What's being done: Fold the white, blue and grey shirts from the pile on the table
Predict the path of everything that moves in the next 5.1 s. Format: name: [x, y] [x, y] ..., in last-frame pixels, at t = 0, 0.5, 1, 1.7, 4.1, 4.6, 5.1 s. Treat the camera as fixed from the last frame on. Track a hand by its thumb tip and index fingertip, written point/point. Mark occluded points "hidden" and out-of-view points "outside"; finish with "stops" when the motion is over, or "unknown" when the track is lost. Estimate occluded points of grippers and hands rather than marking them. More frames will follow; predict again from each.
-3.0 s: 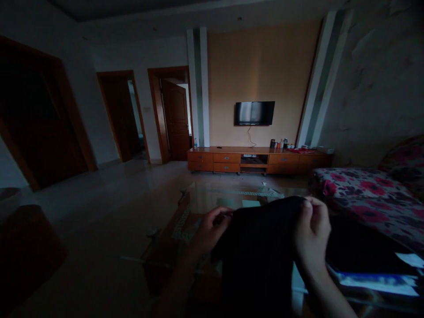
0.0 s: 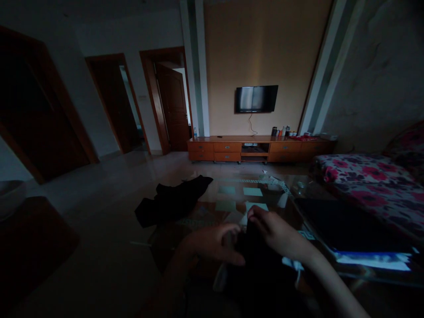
black garment with white tag: [260, 269] [179, 182] [166, 198] [165, 199] hidden hidden hidden
dark navy garment: [348, 227] [348, 227] [346, 222] hidden [163, 199] stops
grey shirt: hidden hidden hidden [371, 232] [371, 232] [357, 228] [322, 204]
left hand: [242, 259]/[245, 236] [165, 195]/[147, 178] [182, 210]/[179, 209] [205, 196]/[207, 194] [181, 210]/[173, 211] [190, 213]/[180, 213] [202, 200]/[200, 195]
right hand: [251, 224]/[249, 228] [314, 191]/[313, 188] [333, 233]/[333, 232] unknown

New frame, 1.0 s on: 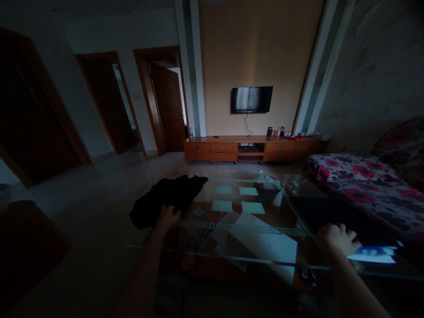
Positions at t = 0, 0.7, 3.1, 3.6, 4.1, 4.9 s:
dark navy garment: [338, 219] hidden [158, 201] stops
grey shirt: hidden [357, 229] [357, 229] [346, 225] [309, 204] [229, 295]
left hand: [179, 211]/[176, 210] [201, 197]/[203, 194] [178, 211]/[169, 212] [186, 214]/[176, 214] [198, 201]/[196, 196] [236, 269]/[234, 271]

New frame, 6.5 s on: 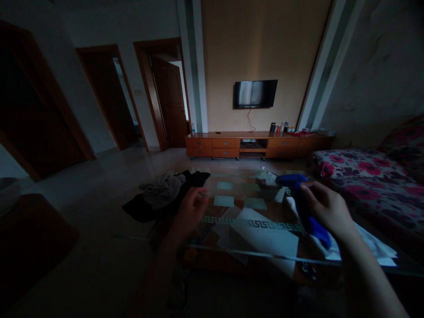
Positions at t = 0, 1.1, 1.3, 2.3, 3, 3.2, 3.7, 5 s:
blue shirt: [303, 205] [162, 184] [162, 184] [175, 187] stops
white T-shirt with dark print: [364, 245] [364, 245] [341, 228] [279, 224] [231, 272] [250, 287] [206, 162] [260, 221]
left hand: [207, 200]/[209, 192] [174, 194]/[172, 188] [175, 193]/[168, 186] [199, 195]/[197, 190] [241, 291]/[247, 251] [247, 282]/[249, 265] [185, 177]/[183, 171] [225, 210]/[218, 190]
right hand: [301, 190]/[298, 193] [318, 222]/[320, 221] [322, 230]/[322, 232] [310, 192]/[305, 193] [244, 234]/[240, 238] [248, 219]/[246, 219] [284, 195]/[282, 191] [269, 216]/[259, 212]

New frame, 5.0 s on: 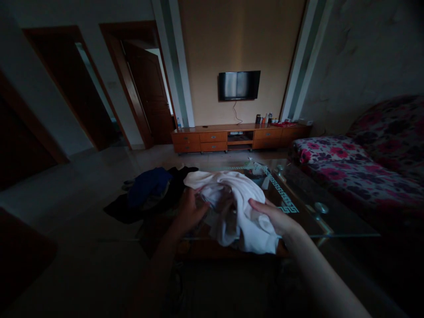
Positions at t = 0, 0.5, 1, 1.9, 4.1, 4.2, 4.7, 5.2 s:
white T-shirt with dark print: [237, 208] [234, 229] [220, 209] [231, 229] [241, 227] [241, 223] [229, 228] [224, 228]
right hand: [249, 203]/[242, 200] [241, 201]/[233, 212] [236, 213]/[234, 195] [242, 194]/[245, 186] [296, 177]/[293, 186] [292, 178]/[294, 190] [268, 214]/[268, 201] [278, 192]/[277, 196]

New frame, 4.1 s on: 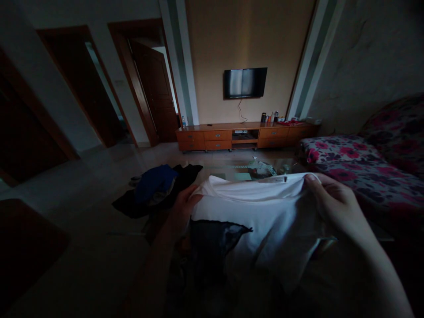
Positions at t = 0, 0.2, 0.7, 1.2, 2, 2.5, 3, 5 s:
white T-shirt with dark print: [248, 225] [249, 221] [237, 226] [231, 226] [240, 222] [238, 239] [233, 229] [237, 249]
left hand: [202, 196]/[202, 193] [202, 196]/[199, 195] [186, 187]/[177, 192] [179, 183]/[167, 192] [182, 185]/[181, 193] [189, 207]/[182, 203] [173, 199]/[178, 195] [88, 162]/[105, 150]
right hand: [307, 177]/[303, 186] [303, 177]/[304, 189] [277, 213]/[276, 200] [288, 191]/[286, 195] [303, 179]/[304, 182] [288, 207]/[283, 203] unknown

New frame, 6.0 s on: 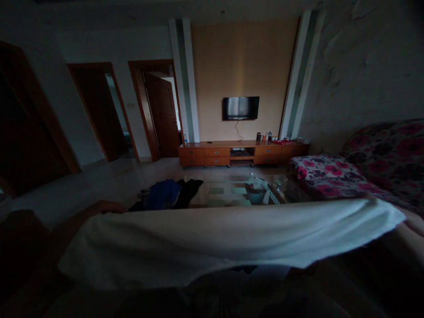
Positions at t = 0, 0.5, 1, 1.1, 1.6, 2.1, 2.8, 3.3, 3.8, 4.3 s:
white T-shirt with dark print: hidden hidden [244, 215] [244, 218] [243, 225] [239, 227] stops

